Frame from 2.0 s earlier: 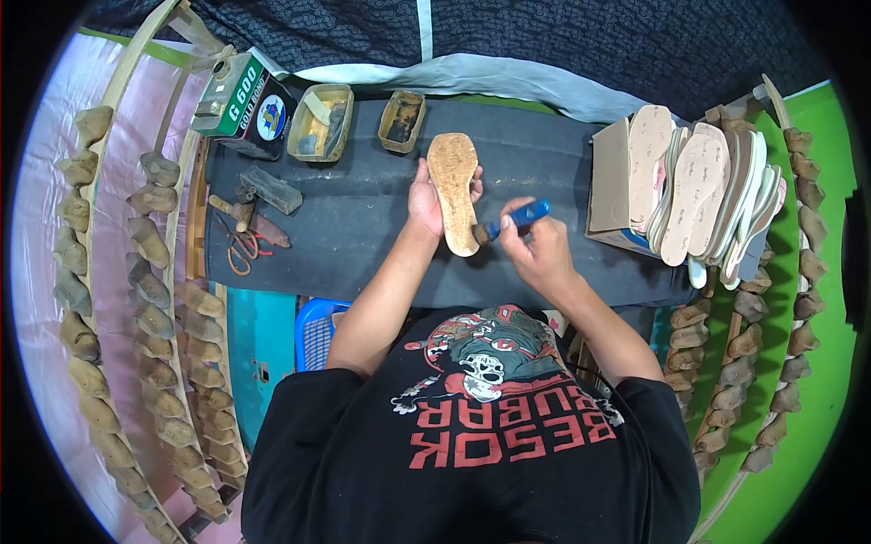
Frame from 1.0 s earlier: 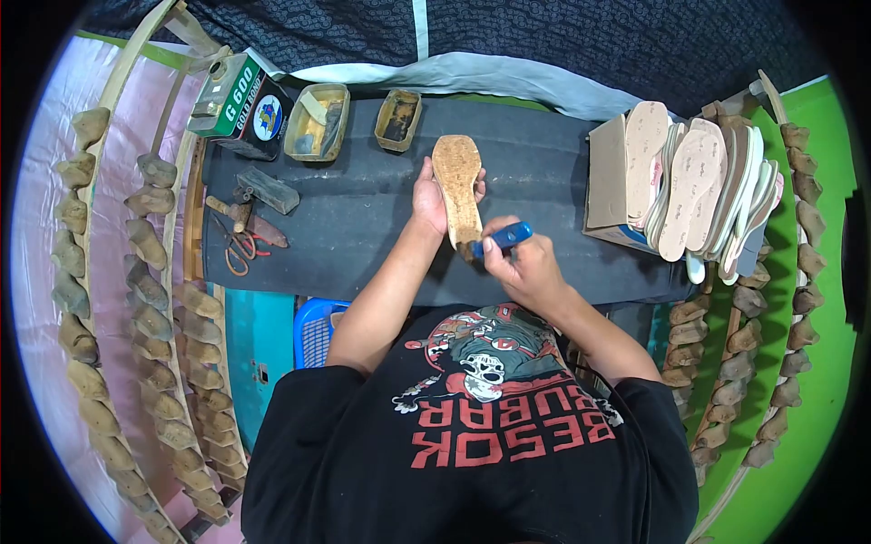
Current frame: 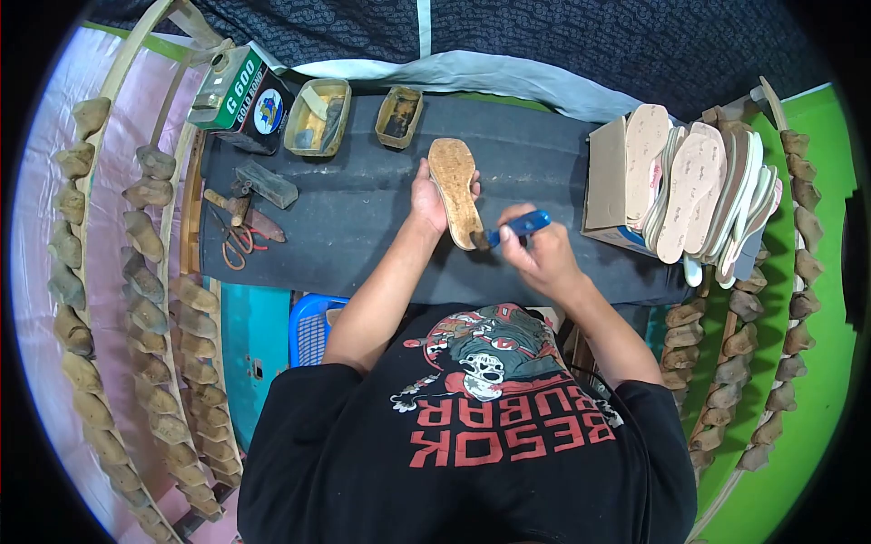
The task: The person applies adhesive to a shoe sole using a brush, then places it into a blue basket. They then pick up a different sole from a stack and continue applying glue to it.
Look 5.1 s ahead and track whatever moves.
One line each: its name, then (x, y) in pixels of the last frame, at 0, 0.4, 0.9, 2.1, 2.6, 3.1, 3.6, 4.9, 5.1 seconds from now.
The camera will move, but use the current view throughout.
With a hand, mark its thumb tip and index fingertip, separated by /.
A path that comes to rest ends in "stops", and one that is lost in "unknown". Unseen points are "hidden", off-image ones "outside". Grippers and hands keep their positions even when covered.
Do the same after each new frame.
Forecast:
tan shoe sole: (456, 192) (457, 193) (450, 195) (390, 218) (394, 218) (378, 337) (393, 353) (346, 324) (349, 322)
blue-handled glue brush: (513, 228) (525, 223) (566, 184) (419, 106) stops
left hand: (420, 160)/(461, 154) (425, 165)/(463, 156) (426, 169)/(467, 160) (341, 202)/(372, 183) (343, 224)/(361, 198) (357, 362)/(354, 340) (369, 377)/(375, 364) (341, 338)/(347, 337) (350, 350)/(360, 346)
right hand: (498, 236)/(503, 226) (511, 230)/(514, 226) (571, 183)/(559, 173) (425, 100)/(427, 102) (426, 193)/(423, 193) (432, 362)/(406, 336) (426, 371)/(413, 352) (378, 347)/(366, 337) (380, 356)/(380, 353)

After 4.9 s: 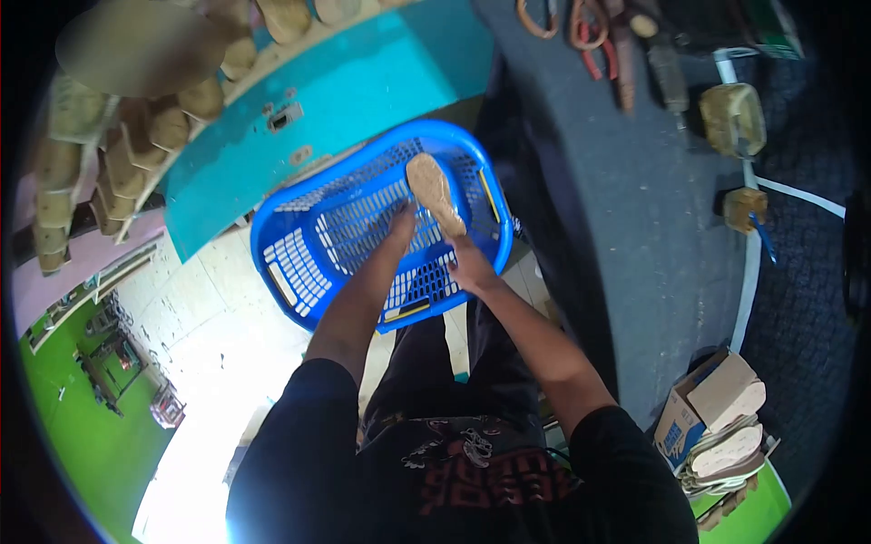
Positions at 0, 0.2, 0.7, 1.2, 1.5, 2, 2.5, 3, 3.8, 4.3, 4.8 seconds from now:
blue-handled glue brush: (762, 234) (762, 234) (762, 234) (762, 234) (762, 234) (762, 234) (762, 234) (762, 234) (762, 234) (762, 237) (781, 253)
tan shoe sole: (728, 450) (728, 450) (728, 450) (728, 450) (729, 449) (729, 448) (740, 425) (706, 368) (687, 312) (692, 314) (698, 312)
left hand: (414, 200)/(412, 201) (418, 228)/(421, 229) (510, 333)/(513, 332) (665, 397)/(661, 394) (704, 431)/(700, 421) (717, 461)/(722, 444) (719, 439)/(735, 413) (685, 381)/(694, 358) (687, 298)/(693, 278) (697, 299)/(702, 262) (670, 338)/(714, 281)
right hand: (451, 263)/(452, 238) (472, 292)/(472, 288) (545, 370)/(543, 371) (679, 438)/(685, 440) (699, 463)/(706, 479) (695, 464)/(704, 474) (707, 449)/(718, 453) (693, 381)/(710, 369) (686, 317)/(702, 312) (765, 237)/(761, 229) (781, 253)/(779, 247)

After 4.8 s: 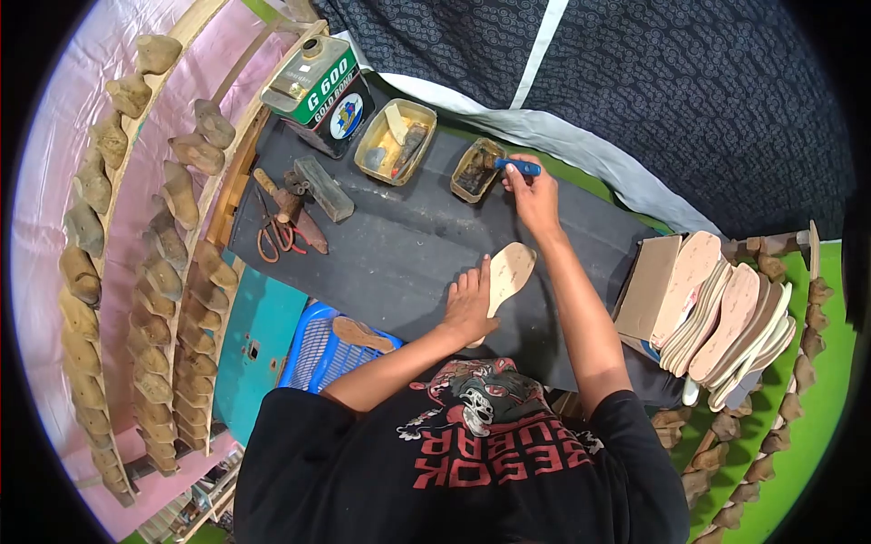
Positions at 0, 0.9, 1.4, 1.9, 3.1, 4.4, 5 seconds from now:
blue-handled glue brush: (512, 165) (522, 170) (516, 174) (516, 168) (612, 244) (605, 268) (606, 272)
tan shoe sole: (501, 284) (497, 289) (488, 284) (467, 274) (522, 277) stops
left hand: (494, 322)/(482, 257) (503, 318)/(496, 286) (470, 285)/(492, 292) (447, 276)/(471, 280) (502, 276)/(516, 271) stops
right hand: (510, 166)/(511, 160) (518, 169)/(520, 163) (512, 175)/(515, 165) (516, 163)/(516, 166) (615, 238)/(610, 239) (600, 272)/(605, 262) (602, 277)/(605, 265)

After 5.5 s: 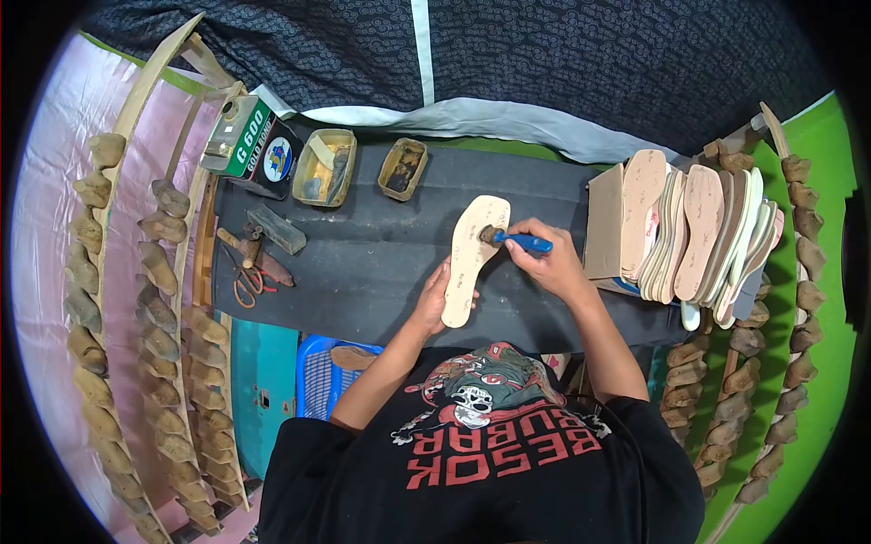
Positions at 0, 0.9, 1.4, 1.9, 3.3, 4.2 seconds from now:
blue-handled glue brush: (517, 239) (534, 225) (534, 216) (533, 215) (515, 200) (429, 150)
tan shoe sole: (471, 257) (471, 253) (476, 257) (482, 260) (463, 247) (404, 259)
left hand: (446, 263)/(462, 251) (445, 259)/(463, 250) (453, 262)/(469, 251) (460, 264)/(476, 255) (439, 255)/(462, 248) (385, 270)/(410, 261)
right hand: (512, 242)/(517, 233) (532, 232)/(530, 215) (531, 222)/(526, 214) (529, 219)/(525, 215) (508, 202)/(504, 194) (427, 146)/(423, 149)

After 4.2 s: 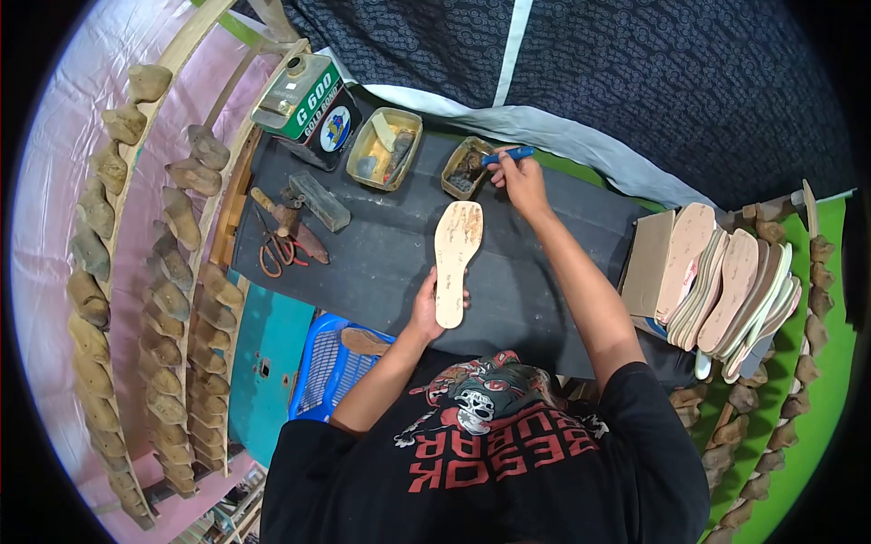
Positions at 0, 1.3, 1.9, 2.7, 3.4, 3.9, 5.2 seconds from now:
blue-handled glue brush: (502, 156) (583, 241) (570, 248) (564, 241) (561, 245) (558, 253) (581, 256)
tan shoe sole: (455, 260) (508, 264) (507, 261) (512, 270) (512, 271) (515, 277) (515, 270)
left hand: (434, 267)/(459, 263) (484, 266)/(505, 265) (482, 264)/(507, 268) (490, 272)/(505, 258) (492, 273)/(507, 259) (495, 279)/(510, 264) (490, 274)/(508, 262)
right hand: (502, 152)/(495, 154) (582, 241)/(579, 235) (567, 247)/(563, 240) (560, 244)/(558, 234) (563, 246)/(561, 234) (558, 254)/(558, 243) (575, 262)/(577, 250)

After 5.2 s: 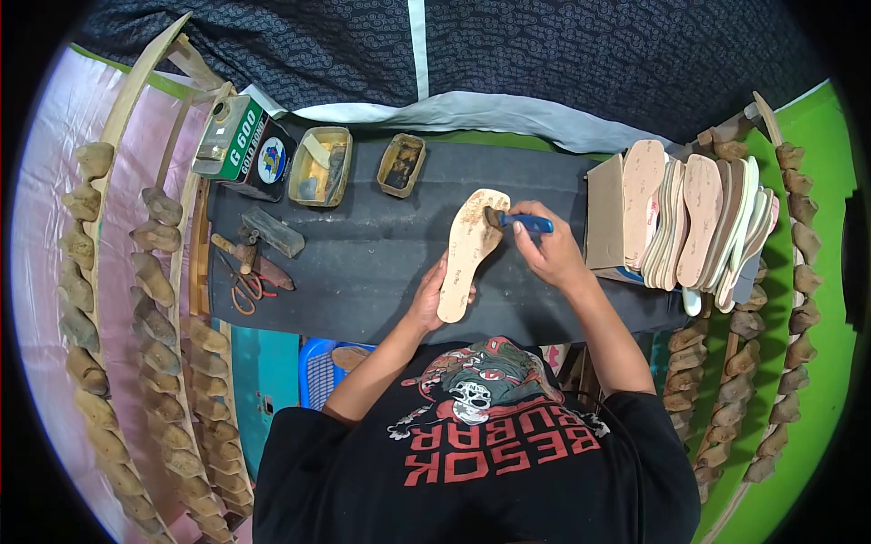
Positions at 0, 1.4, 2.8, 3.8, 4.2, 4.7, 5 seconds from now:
blue-handled glue brush: (520, 220) (516, 228) (523, 203) (523, 205) (521, 206) (536, 209) (529, 219)
right hand: (515, 228)/(515, 216) (512, 236)/(512, 224) (520, 207)/(522, 193) (519, 207)/(523, 197) (517, 210)/(519, 197) (530, 212)/(533, 200) (526, 221)/(529, 208)

